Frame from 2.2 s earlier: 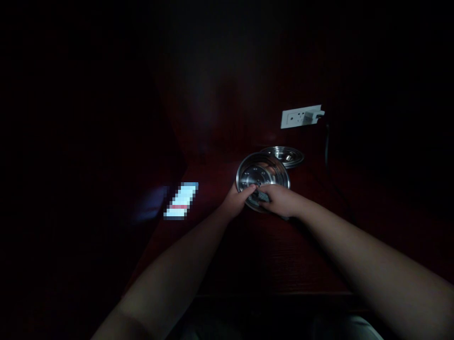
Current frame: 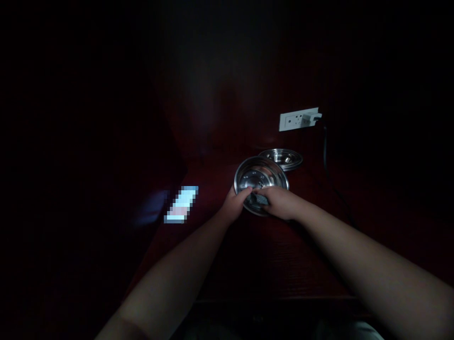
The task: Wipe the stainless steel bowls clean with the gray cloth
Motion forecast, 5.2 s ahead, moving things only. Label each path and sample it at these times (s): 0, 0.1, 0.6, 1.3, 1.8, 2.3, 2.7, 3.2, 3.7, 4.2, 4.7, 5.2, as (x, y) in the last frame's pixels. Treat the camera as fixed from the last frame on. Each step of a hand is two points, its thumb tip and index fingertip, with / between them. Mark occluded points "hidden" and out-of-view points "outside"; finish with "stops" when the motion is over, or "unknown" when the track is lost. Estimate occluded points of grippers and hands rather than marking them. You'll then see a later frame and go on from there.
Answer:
right hand: (263, 206)/(254, 201) (260, 208)/(253, 204) (258, 207)/(255, 205) (261, 207)/(253, 202) (254, 206)/(246, 201) (256, 206)/(247, 202) (258, 208)/(249, 203) stops

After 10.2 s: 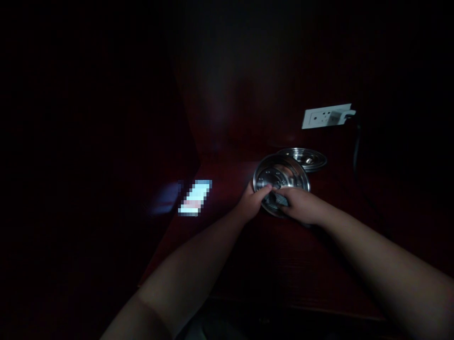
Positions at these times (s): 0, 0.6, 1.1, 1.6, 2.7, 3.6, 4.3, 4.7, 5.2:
right hand: (282, 206)/(268, 197) (274, 208)/(262, 201) (272, 207)/(261, 201) (269, 210)/(259, 198) (270, 210)/(260, 200) (269, 211)/(264, 205) (274, 215)/(270, 214) (272, 212)/(268, 211) (276, 215)/(276, 213)

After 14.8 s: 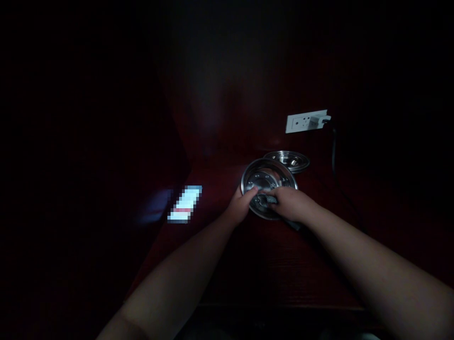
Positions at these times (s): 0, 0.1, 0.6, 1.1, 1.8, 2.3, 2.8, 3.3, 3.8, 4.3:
left hand: (258, 188)/(257, 179) (258, 188)/(257, 179) (257, 187)/(256, 180) (255, 185)/(257, 181) (255, 185)/(258, 181) (266, 198)/(260, 181) (261, 192)/(258, 182) stops
right hand: (270, 205)/(264, 200) (270, 205)/(264, 200) (264, 210)/(259, 207) (258, 207)/(251, 203) (272, 208)/(261, 203) (266, 206)/(260, 203) (265, 208)/(258, 203) (269, 206)/(260, 203) (264, 208)/(254, 202) (270, 206)/(262, 202)

